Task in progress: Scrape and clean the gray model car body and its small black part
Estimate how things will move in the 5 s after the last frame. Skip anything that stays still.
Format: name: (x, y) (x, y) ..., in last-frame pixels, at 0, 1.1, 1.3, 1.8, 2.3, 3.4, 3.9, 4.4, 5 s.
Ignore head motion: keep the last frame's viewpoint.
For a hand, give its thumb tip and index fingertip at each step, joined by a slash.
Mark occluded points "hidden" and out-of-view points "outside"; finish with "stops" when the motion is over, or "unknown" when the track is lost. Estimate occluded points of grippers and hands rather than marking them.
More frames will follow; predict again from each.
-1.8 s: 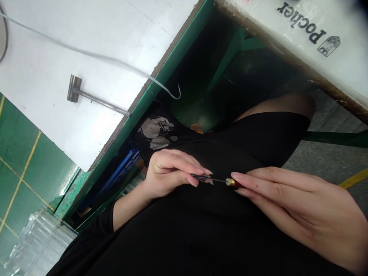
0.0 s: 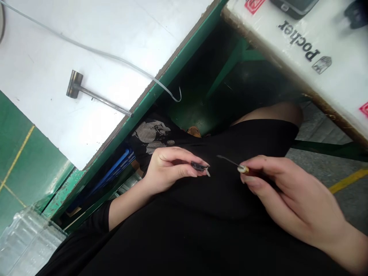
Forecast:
small gray model car part: (198, 166) (213, 154) (213, 156) (174, 127) (108, 119) (103, 130) (145, 132) (207, 111) (303, 140)
small black plastic part: (205, 168) (219, 153) (220, 154) (213, 125) (164, 96) hidden (116, 77) stops
red-handled scraper: (244, 169) (230, 172) (230, 178) (250, 137) (192, 71) (122, 87) (135, 30) (142, 33) (142, 33)
left hand: (200, 176)/(202, 161) (218, 148)/(223, 148) (217, 147)/(222, 147) (168, 115)/(165, 119) (100, 114)/(106, 114) (101, 133)/(103, 124) (145, 137)/(143, 129) (220, 120)/(198, 117) (324, 150)/(275, 142)
right hand: (244, 173)/(237, 168) (225, 160)/(219, 161) (228, 163)/(220, 163) (220, 133)/(221, 131) (170, 99)/(173, 87) (125, 85)/(128, 87) (148, 38)/(139, 34) (210, 113)/(212, 113) (326, 149)/(291, 130)

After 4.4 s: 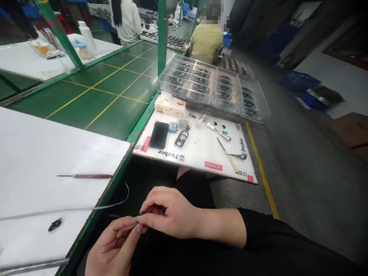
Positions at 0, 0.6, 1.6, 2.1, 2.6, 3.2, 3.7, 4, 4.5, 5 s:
small gray model car part: (139, 219) (188, 205) (184, 194) (179, 195) (170, 197) (154, 209) (154, 210) (155, 207) (150, 204) (134, 224)
dark-handled flat scraper: (236, 156) (236, 156) (236, 156) (241, 158) (223, 173) (180, 211) (178, 212) (177, 208) (177, 209) (162, 231)
left hand: (148, 220)/(140, 218) (194, 207)/(185, 209) (189, 193)/(183, 193) (183, 193)/(179, 195) (174, 195)/(169, 199) (159, 206)/(155, 211) (159, 207)/(155, 213) (162, 209)/(157, 205) (156, 202)/(150, 202) (140, 222)/(135, 222)
right hand: (134, 230)/(142, 219) (190, 209)/(183, 201) (236, 147)/(233, 148) (232, 159)/(238, 158) unknown

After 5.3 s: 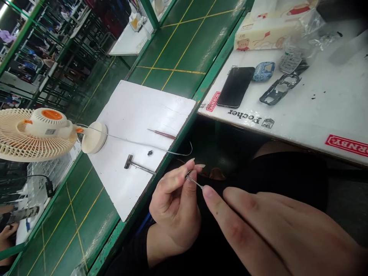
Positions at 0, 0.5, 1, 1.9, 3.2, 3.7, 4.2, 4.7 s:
small gray model car part: (188, 175) (183, 176) (186, 175) (188, 175) (190, 191) (197, 196) (193, 170) (195, 171)
dark-handled flat scraper: (210, 192) (208, 190) (207, 186) (216, 193) (225, 189) (244, 182) (216, 180) (213, 182)
left hand: (195, 177)/(189, 176) (187, 175)/(181, 178) (191, 176)/(187, 177) (194, 175)/(186, 176) (192, 188)/(184, 197) (193, 194)/(196, 207) (199, 170)/(196, 169) (201, 171)/(201, 169)
right hand: (226, 212)/(206, 191) (211, 187)/(200, 194) (225, 209)/(203, 186) (218, 195)/(202, 184) (221, 192)/(215, 192) (233, 187)/(231, 176) (228, 190)/(212, 183) (224, 193)/(207, 180)

